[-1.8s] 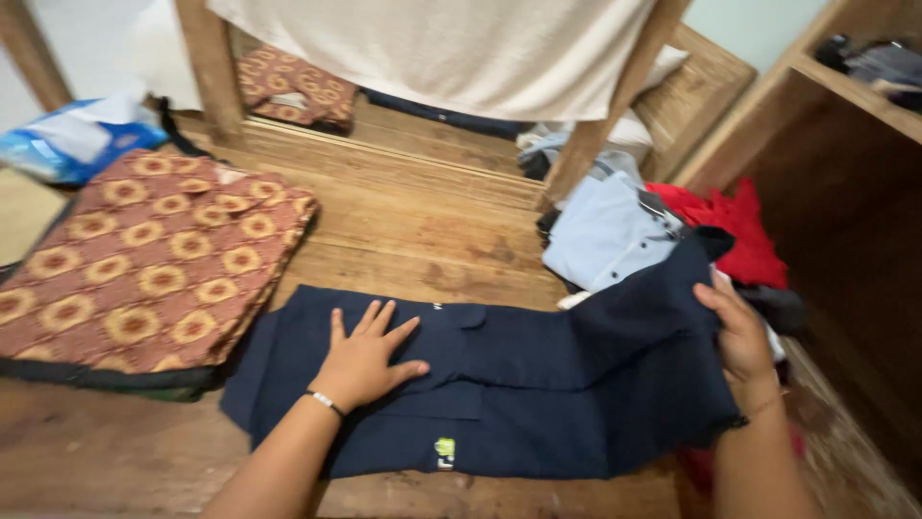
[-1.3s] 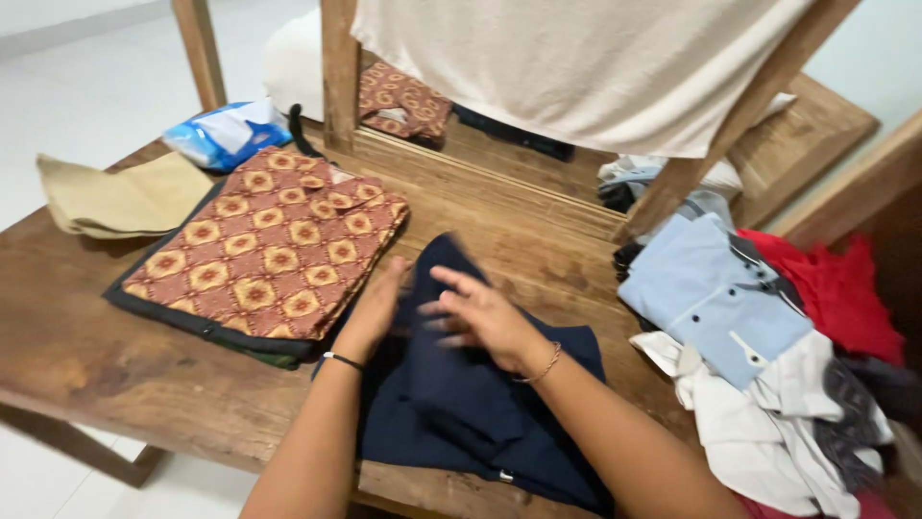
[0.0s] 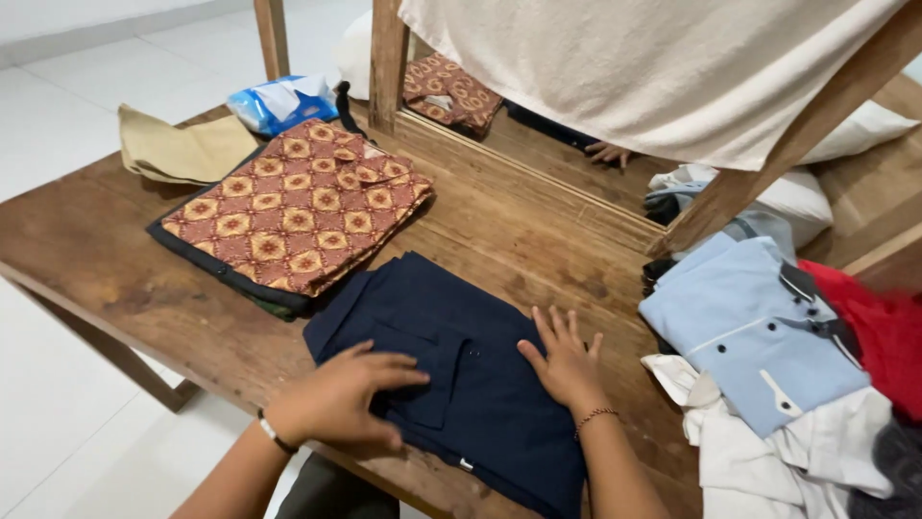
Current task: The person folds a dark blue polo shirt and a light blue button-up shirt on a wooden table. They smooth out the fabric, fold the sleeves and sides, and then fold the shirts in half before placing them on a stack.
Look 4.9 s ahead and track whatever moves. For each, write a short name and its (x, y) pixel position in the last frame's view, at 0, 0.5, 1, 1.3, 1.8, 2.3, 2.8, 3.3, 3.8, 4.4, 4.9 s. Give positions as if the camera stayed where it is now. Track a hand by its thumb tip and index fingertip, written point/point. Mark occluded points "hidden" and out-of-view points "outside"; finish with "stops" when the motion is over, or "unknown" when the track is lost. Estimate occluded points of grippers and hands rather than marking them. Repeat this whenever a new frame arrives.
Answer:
dark navy shirt: (461, 378) (452, 379) (461, 374) (465, 360) (463, 365) (464, 365) (458, 367) (444, 352) (447, 369) (453, 373) (456, 371)
left hand: (393, 438)/(423, 377) (360, 326)/(364, 317) (487, 281)/(491, 271) (490, 308)/(489, 293) (483, 307)/(483, 290) (469, 282)/(454, 279) (442, 275)/(429, 271) (538, 364)/(555, 330) (514, 346)/(505, 302) (481, 310)/(466, 272) (487, 395)/(492, 339)
right hand: (521, 339)/(536, 305) (521, 337)/(533, 311) (604, 321)/(585, 326) (580, 319)/(571, 333) (578, 320)/(579, 346) (566, 333)/(591, 356) (559, 326)/(578, 308) (503, 355)/(514, 319) (511, 351)/(523, 320) stops

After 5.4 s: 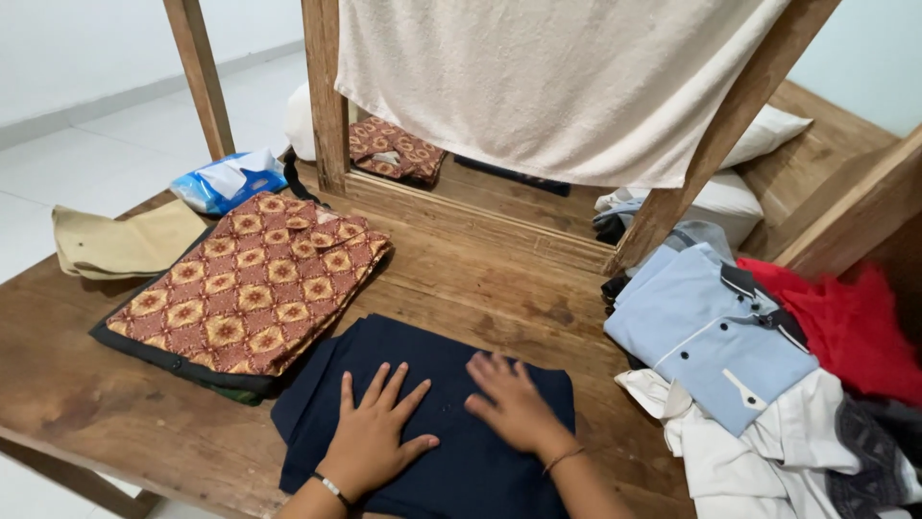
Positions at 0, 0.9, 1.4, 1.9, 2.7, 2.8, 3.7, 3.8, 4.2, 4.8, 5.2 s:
dark navy shirt: (429, 421) (434, 422) (436, 428) (458, 423) (536, 360) (484, 409) (480, 414) (479, 409) stops
left hand: (437, 439)/(426, 379) (431, 441)/(415, 381) (429, 444)/(413, 383) (426, 429)/(409, 380) (404, 396)/(390, 343) (409, 401)/(393, 344) (432, 452)/(424, 390) (431, 452)/(425, 389) (428, 452)/(423, 388) (477, 499)/(481, 425) (445, 501)/(449, 419)
right hand: (470, 400)/(471, 362) (552, 461)/(579, 422) (551, 453)/(566, 425) (626, 428)/(610, 418) (549, 302)/(534, 294) (516, 330)/(503, 316) (461, 383)/(471, 348) (457, 397)/(468, 355) (451, 492)/(447, 422) (462, 484)/(459, 417) (466, 483)/(463, 417)

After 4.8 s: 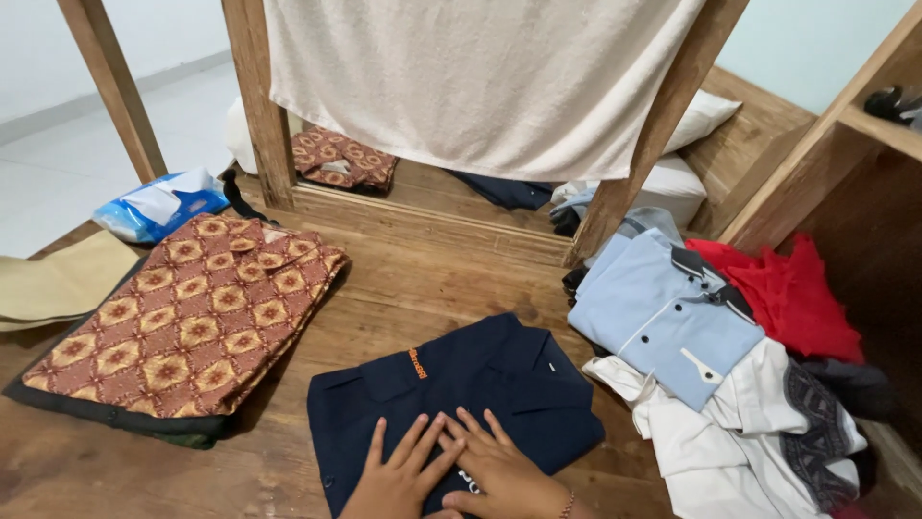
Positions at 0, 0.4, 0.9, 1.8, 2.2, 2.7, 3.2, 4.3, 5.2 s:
dark navy shirt: (452, 412) (456, 414) (458, 419) (464, 410) (467, 416) (454, 400) (476, 401) (201, 316) (198, 317)
left hand: (465, 511)/(462, 436) (433, 518)/(428, 435) (446, 436)/(441, 382) (454, 370)/(448, 330) (440, 358)/(420, 354) (421, 354)/(403, 353) (426, 371)/(428, 356) (134, 309)/(115, 303) (273, 355)/(262, 317)
right hand: (448, 500)/(439, 431) (452, 499)/(442, 430) (450, 501)/(443, 435) (490, 492)/(519, 497) (516, 481)/(536, 487) (507, 428)/(501, 409) (535, 418)/(530, 381) (261, 370)/(259, 333) (300, 376)/(296, 367)

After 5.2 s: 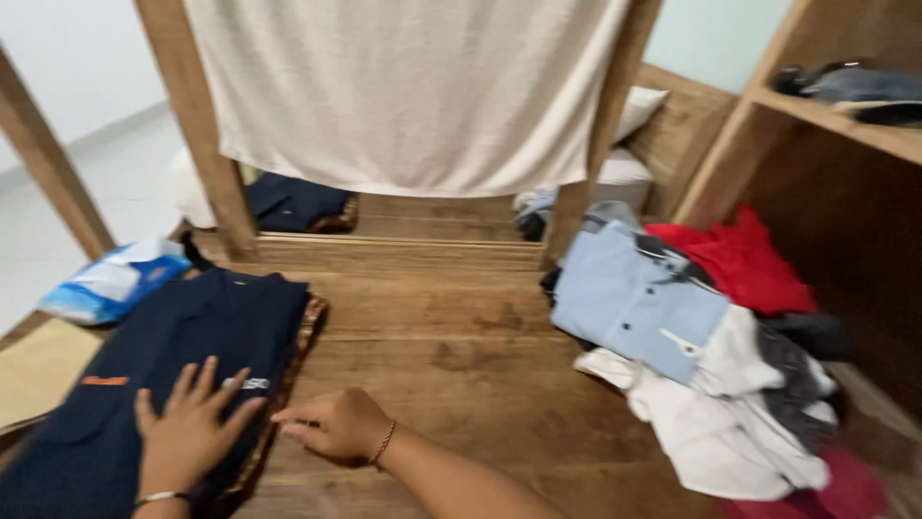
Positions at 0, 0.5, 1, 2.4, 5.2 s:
light blue shirt with black cuffs: (638, 300) (638, 300) (627, 291) (488, 373) hidden
white garment with dark patterned band: (728, 404) (728, 404) (728, 404) (728, 404) (782, 357)
left hand: (259, 409)/(241, 372) (242, 396)/(237, 386) (238, 395)/(233, 386) (411, 436)/(388, 382) unknown
right hand: (294, 428)/(287, 419) (618, 318)/(633, 301) (650, 310)/(656, 313) (542, 337)/(566, 304) (721, 366)/(719, 350)

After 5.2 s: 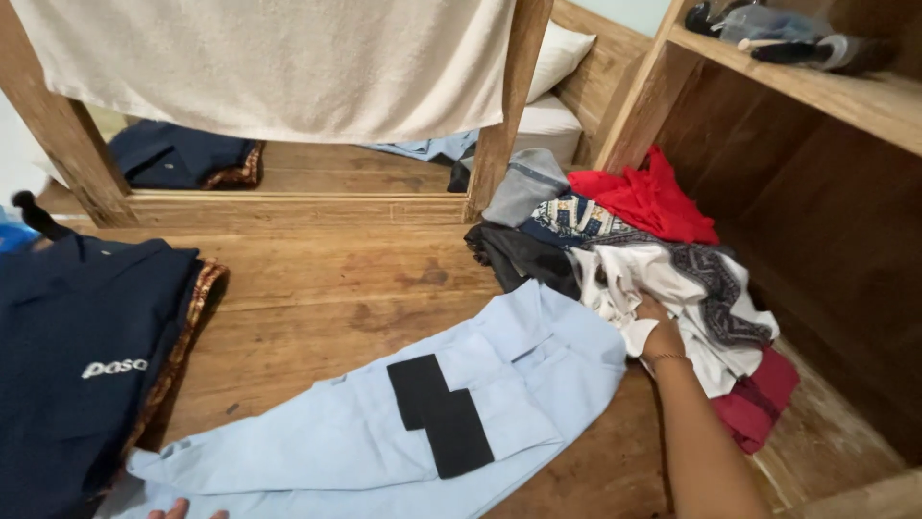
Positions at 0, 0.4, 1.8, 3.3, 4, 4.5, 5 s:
light blue shirt with black cuffs: hidden (398, 440) (404, 503) (396, 482) (387, 495) (382, 514) (377, 513)
white garment with dark patterned band: (684, 306) (659, 312) stops
right hand: (632, 319)/(631, 304) (615, 367)/(623, 380) (535, 401)/(542, 364) (548, 387)/(548, 359) (619, 392)/(644, 377) (601, 404)/(628, 394) (595, 404)/(627, 377)

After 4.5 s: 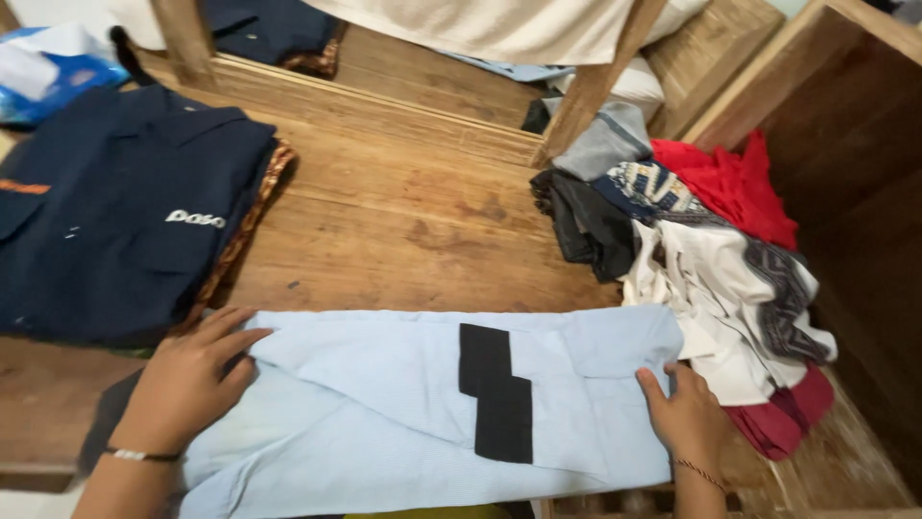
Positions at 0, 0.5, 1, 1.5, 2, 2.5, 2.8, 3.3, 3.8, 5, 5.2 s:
left hand: (248, 363)/(263, 333) (254, 365)/(268, 334) (252, 366)/(266, 335) (250, 367)/(266, 336) (255, 369)/(271, 340) (242, 369)/(262, 332) (219, 362)/(237, 299) (261, 374)/(267, 353) (271, 393)/(262, 355) (372, 444)/(363, 376) (370, 445)/(360, 376)
right hand: (643, 373)/(670, 372) (637, 372)/(672, 357) (473, 426)/(477, 364) (466, 395)/(491, 393) (486, 361)/(452, 363) (244, 466)/(207, 396) (369, 427)/(337, 356) (490, 394)/(485, 360) (527, 405)/(529, 358) (676, 357)/(685, 362) (661, 363)/(674, 346)

